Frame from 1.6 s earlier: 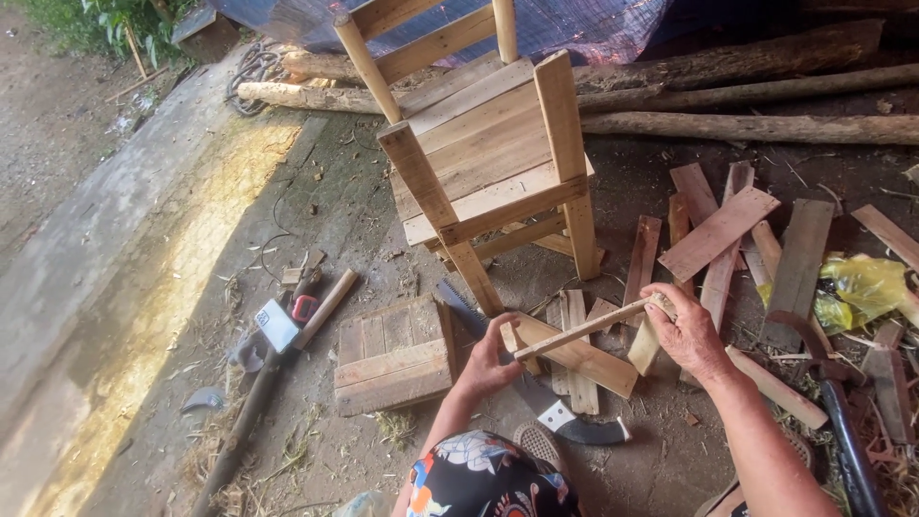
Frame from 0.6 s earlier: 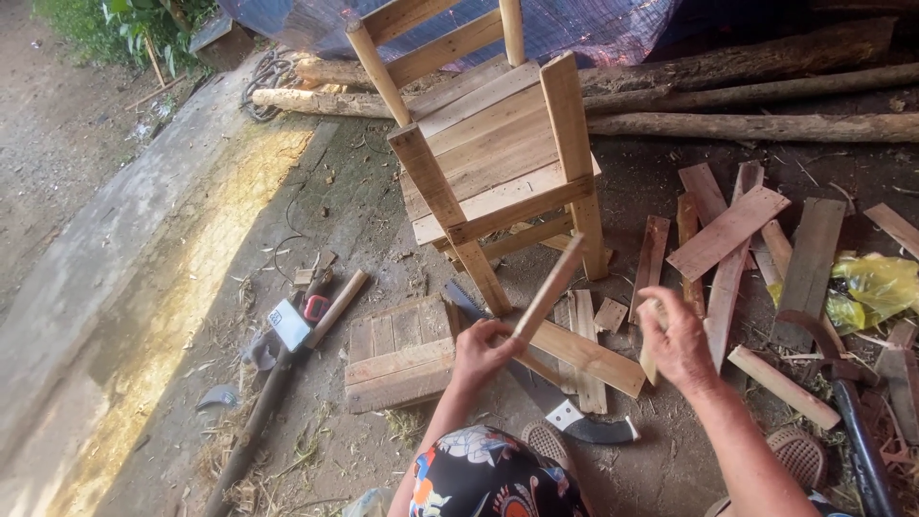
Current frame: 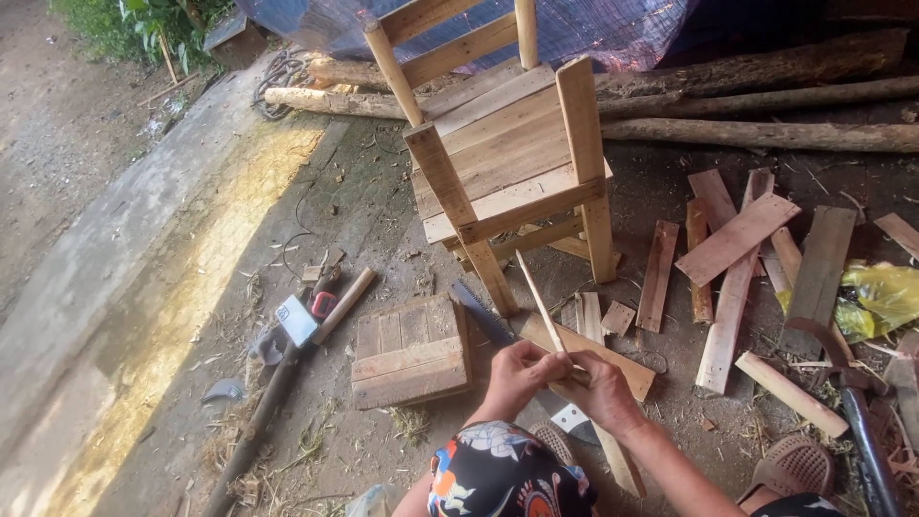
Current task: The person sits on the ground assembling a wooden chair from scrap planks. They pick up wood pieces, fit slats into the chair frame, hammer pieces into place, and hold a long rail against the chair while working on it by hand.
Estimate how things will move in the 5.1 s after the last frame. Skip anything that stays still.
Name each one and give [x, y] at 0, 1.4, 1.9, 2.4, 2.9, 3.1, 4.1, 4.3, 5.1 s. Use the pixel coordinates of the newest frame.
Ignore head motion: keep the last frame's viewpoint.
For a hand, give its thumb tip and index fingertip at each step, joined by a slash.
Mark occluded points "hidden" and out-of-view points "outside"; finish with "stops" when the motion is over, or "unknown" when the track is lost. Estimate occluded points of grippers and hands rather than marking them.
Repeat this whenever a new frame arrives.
L-shaped wooden piece (slat joined to a leg): [541, 309] [562, 304] [646, 261] [574, 269] [512, 299] [507, 298] [517, 292] [516, 290] [508, 298]
short pale wooden plank: [613, 448] [696, 404] [649, 398] [663, 372] [611, 357] [613, 355] [635, 313] stops
left hand: [561, 359]/[551, 367] [594, 309]/[587, 304] [651, 326]/[645, 308] [572, 327]/[577, 317] [525, 359]/[526, 347] [515, 357]/[517, 345] [536, 344]/[534, 340] [536, 345]/[535, 342] [519, 353]/[517, 342]
right hand: [555, 381]/[553, 365] [622, 350]/[630, 297] [633, 319]/[680, 308] [638, 325]/[647, 308] [577, 341]/[580, 326] [586, 340]/[588, 327] [624, 309]/[634, 301] [632, 308]/[640, 302] [637, 312]/[641, 309]

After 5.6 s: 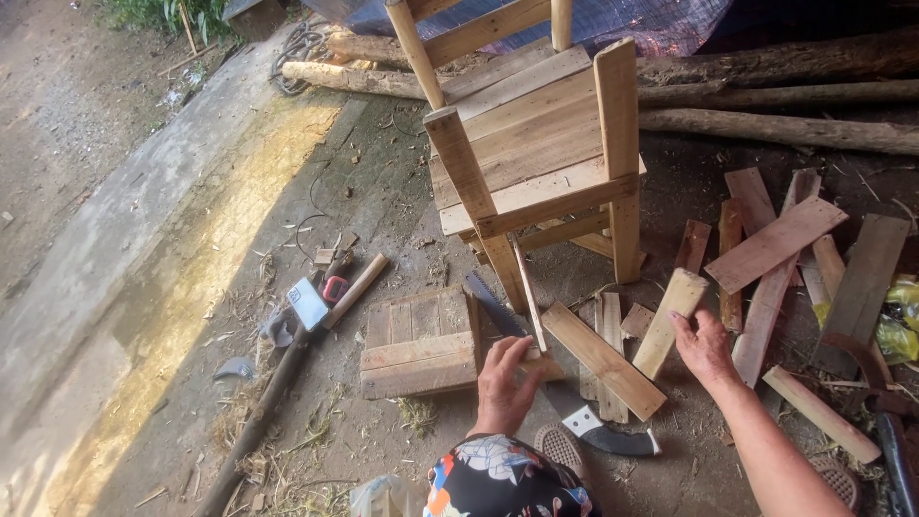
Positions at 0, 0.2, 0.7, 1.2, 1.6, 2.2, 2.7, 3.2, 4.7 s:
L-shaped wooden piece (slat joined to a leg): [530, 299] [534, 303] [533, 301] [532, 308] [527, 310] [522, 310] [531, 300] [543, 292] [541, 283]
short pale wooden plank: [669, 323] [671, 323] [692, 346] [656, 308] [655, 313] [661, 294] stops
left hand: [545, 369]/[532, 340] [540, 368]/[537, 346] [543, 368]/[541, 348] [541, 371]/[536, 350] [534, 375]/[530, 354] [532, 377]/[531, 353] [538, 390]/[542, 348] [485, 337]/[493, 309] [551, 275]/[543, 289]
right hand: [672, 317]/[683, 331] [675, 322]/[678, 327] [700, 347]/[702, 345] [663, 313]/[664, 303] [665, 322]/[669, 313] [587, 340]/[592, 326] [540, 336]/[554, 309] [549, 329]/[551, 308] [548, 322]/[548, 304]

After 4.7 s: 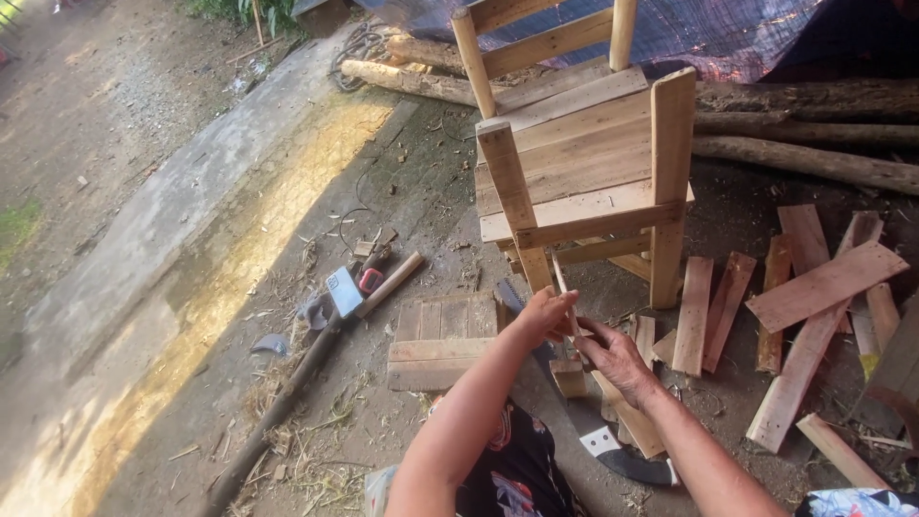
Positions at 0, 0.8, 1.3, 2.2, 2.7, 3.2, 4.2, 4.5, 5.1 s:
L-shaped wooden piece (slat joined to a leg): [566, 299] [571, 304] [578, 326] [573, 345] [559, 371] [539, 372] [541, 384] [547, 381] [532, 372]
left hand: [577, 291]/[567, 305] [591, 333]/[573, 326] [584, 346]/[591, 347] [538, 346]/[529, 329] [556, 367]/[553, 329] [522, 340]/[512, 308] [570, 353]/[568, 339] [565, 350]/[557, 330] [529, 331]/[528, 318]
right hand: [569, 339]/[571, 321] [582, 351]/[581, 330] [658, 360]/[654, 332] [646, 347]/[650, 331] [584, 401]/[582, 368] [558, 386]/[557, 359] [559, 377]/[560, 359] [558, 382]/[558, 357] [570, 378]/[567, 352]

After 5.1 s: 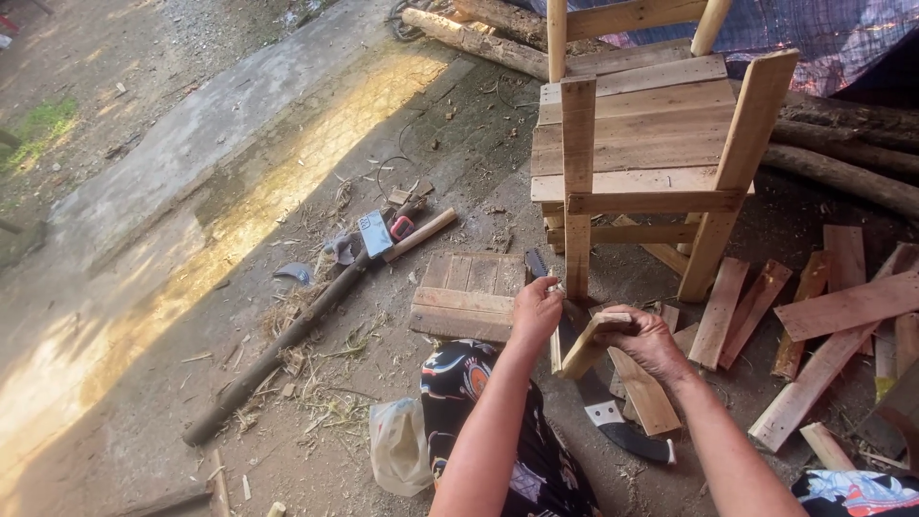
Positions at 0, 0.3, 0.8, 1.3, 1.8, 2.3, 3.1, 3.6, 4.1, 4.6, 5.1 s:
L-shaped wooden piece (slat joined to a leg): [556, 333] [560, 316] [564, 295] [568, 279] [621, 290] [790, 280] [775, 261] [779, 260] [818, 261] [809, 257] [761, 266]
short pale wooden plank: [718, 313] [718, 313] [718, 313] [718, 313] [718, 313] [718, 313] [718, 313] [718, 313] [718, 313] [747, 284] [834, 255]
left hand: [560, 294]/[559, 283] [560, 293]/[557, 280] [557, 280]/[544, 279] [568, 278]/[560, 254] [627, 289]/[619, 263] [757, 319]/[730, 289] [789, 351]/[775, 336] [764, 354]/[762, 326] [702, 370]/[696, 359] [728, 358]/[731, 339] [767, 372]/[763, 320]
right hand: [593, 344]/[594, 319] [605, 338]/[607, 311] [712, 319]/[716, 295] [737, 293]/[745, 279] [646, 320]/[664, 283] [772, 314]/[770, 299] [778, 295]/[764, 300] [786, 288]/[784, 271] [815, 294]/[802, 290] [813, 293]/[804, 283] [769, 294]/[767, 278]

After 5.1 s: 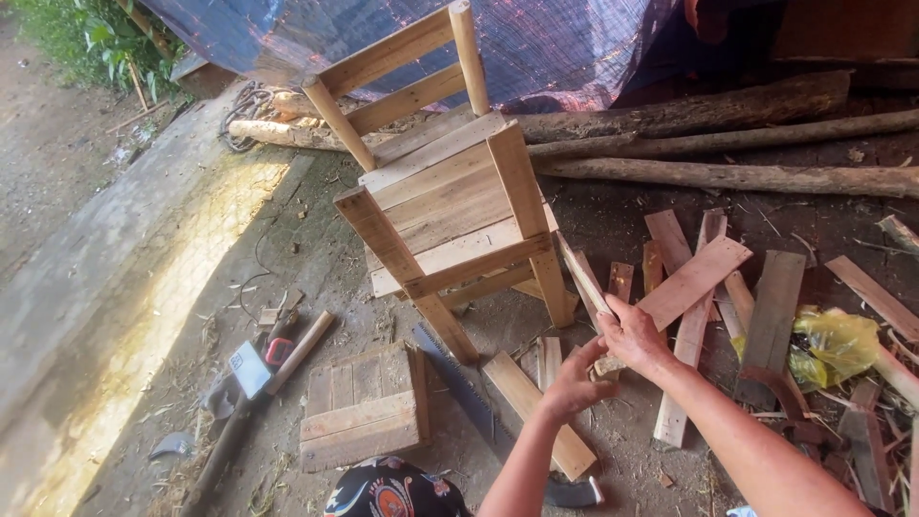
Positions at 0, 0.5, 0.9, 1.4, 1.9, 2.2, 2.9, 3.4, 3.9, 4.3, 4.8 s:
L-shaped wooden piece (slat joined to a leg): [587, 290] [598, 292] [616, 275] [658, 283] [647, 428] [635, 431] [596, 439] [560, 434] [553, 426] [555, 413] [552, 401]
left hand: [619, 395]/[606, 340] [566, 333]/[548, 298] [595, 275]/[567, 278] [603, 288]/[588, 287] [581, 338]/[598, 340] [571, 350]/[587, 344] [564, 404]/[584, 419] [547, 408]/[542, 409] [573, 443]/[545, 410] [577, 448]/[553, 406] [572, 409]/[564, 397]
right hand: [600, 316]/[598, 298] [598, 318]/[590, 300] [597, 310]/[588, 303] [603, 328]/[596, 308] [611, 420]/[618, 421] [703, 390]/[685, 360] [698, 472]/[690, 476] [642, 461]/[637, 454] [597, 426]/[602, 428] [604, 429]/[609, 429] [592, 415]/[594, 410]

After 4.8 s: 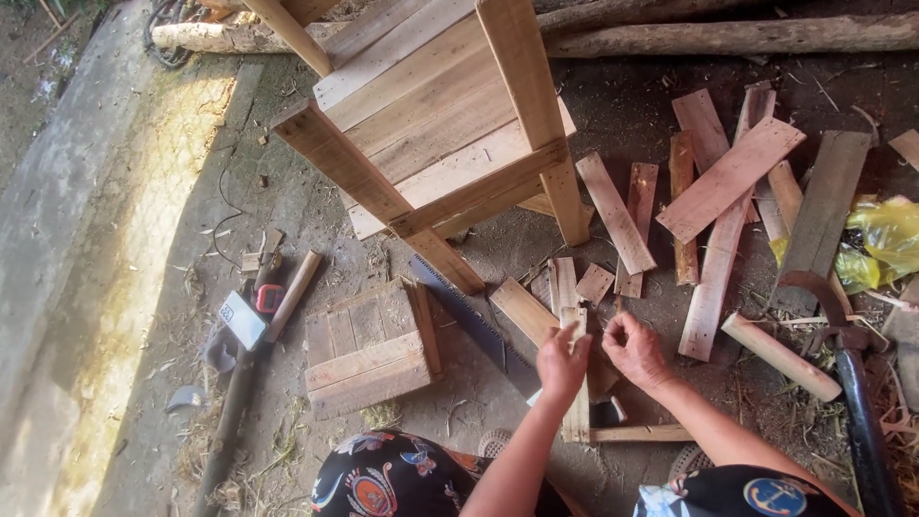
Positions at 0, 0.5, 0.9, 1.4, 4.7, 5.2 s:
small metal nail: hidden [604, 329] [615, 331] [615, 344] [453, 355] [549, 328]
left hand: [587, 337]/[577, 324] [588, 332]/[584, 309] [606, 338]/[611, 334] [608, 355]/[605, 354] [446, 359]/[448, 364] [547, 331]/[546, 335]
right hand: [608, 338]/[610, 333] [605, 338]/[607, 321] [615, 336]/[617, 322] [622, 352]/[616, 340] [702, 323]/[703, 317] [566, 335]/[558, 328]

